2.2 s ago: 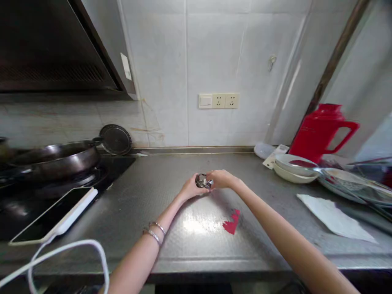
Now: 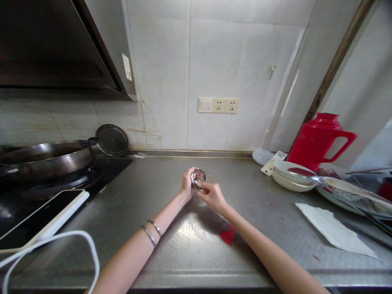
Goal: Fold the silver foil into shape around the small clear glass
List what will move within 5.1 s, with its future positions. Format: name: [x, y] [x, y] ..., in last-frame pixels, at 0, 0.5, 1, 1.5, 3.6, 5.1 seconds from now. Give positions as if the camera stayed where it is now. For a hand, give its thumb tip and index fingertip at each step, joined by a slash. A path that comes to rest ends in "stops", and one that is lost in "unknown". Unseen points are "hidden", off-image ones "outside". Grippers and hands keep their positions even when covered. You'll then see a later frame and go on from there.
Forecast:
left hand: [194, 169]/[198, 170] [192, 164]/[199, 167] [198, 169]/[203, 175] [195, 167]/[201, 173] unknown
right hand: [200, 192]/[199, 195] [201, 189]/[198, 185] [206, 190]/[201, 189] [203, 194]/[196, 190] [196, 190]/[193, 186] [195, 190]/[194, 187]

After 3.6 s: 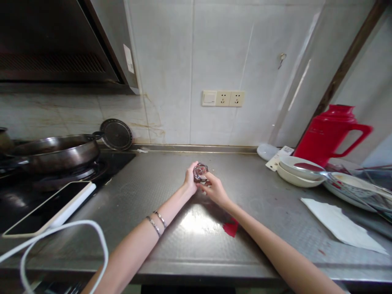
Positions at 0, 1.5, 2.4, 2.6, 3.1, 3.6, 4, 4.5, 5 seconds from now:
right hand: [199, 184]/[196, 179] [198, 183]/[197, 181] [212, 182]/[205, 182] [209, 184]/[200, 180] [201, 182]/[198, 180] [208, 185]/[200, 184] [204, 186]/[196, 180] [199, 183]/[196, 179] [208, 183]/[200, 181]

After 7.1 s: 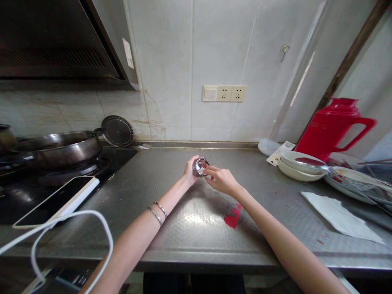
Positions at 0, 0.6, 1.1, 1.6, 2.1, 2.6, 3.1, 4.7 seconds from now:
small silvery-white piece of foil: [200, 168] [201, 170] [202, 170] [204, 173] [207, 164] [220, 155] [203, 164] [202, 166]
right hand: [208, 179]/[202, 175] [204, 176]/[202, 172] [211, 174]/[205, 174] [203, 180]/[197, 174] [208, 165]/[207, 168] [223, 155]/[221, 158] [211, 167]/[204, 164] [215, 170]/[203, 167]

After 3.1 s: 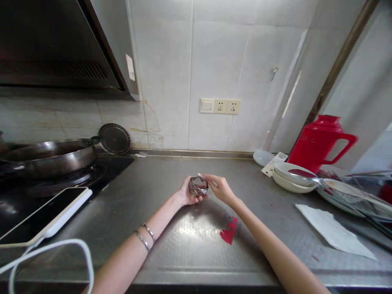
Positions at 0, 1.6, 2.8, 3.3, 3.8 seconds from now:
small silvery-white piece of foil: [200, 176] [199, 178] [203, 178] [198, 179] [192, 184]
right hand: [207, 179]/[201, 176] [211, 182]/[200, 179] [212, 181]/[201, 178] [211, 187]/[197, 182] [204, 192]/[190, 190]

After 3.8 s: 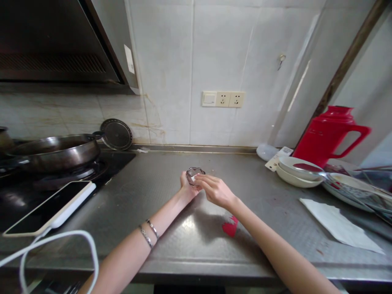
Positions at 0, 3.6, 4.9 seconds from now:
small clear glass: [195, 176] hidden [206, 175]
small silvery-white piece of foil: [194, 178] [202, 167] [214, 167]
right hand: [206, 186]/[192, 184] [213, 176]/[202, 170] [211, 170]/[211, 166]

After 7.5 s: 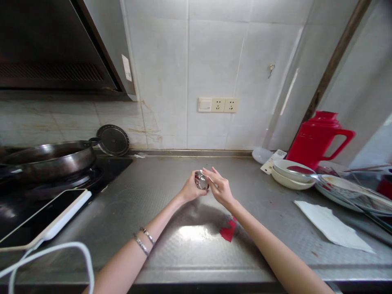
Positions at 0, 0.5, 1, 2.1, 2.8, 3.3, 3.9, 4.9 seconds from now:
left hand: [209, 192]/[203, 175] [211, 193]/[206, 176] [210, 193]/[207, 176] [211, 190]/[206, 178] [211, 190]/[208, 181] [210, 189]/[207, 179] [209, 184]/[206, 177] [209, 183]/[206, 177]
right hand: [208, 179]/[200, 173] [210, 175]/[201, 172] [211, 177]/[202, 173] [210, 180]/[200, 175] [210, 180]/[201, 175] [208, 182]/[199, 177] [211, 176]/[203, 170] [211, 175]/[205, 167]

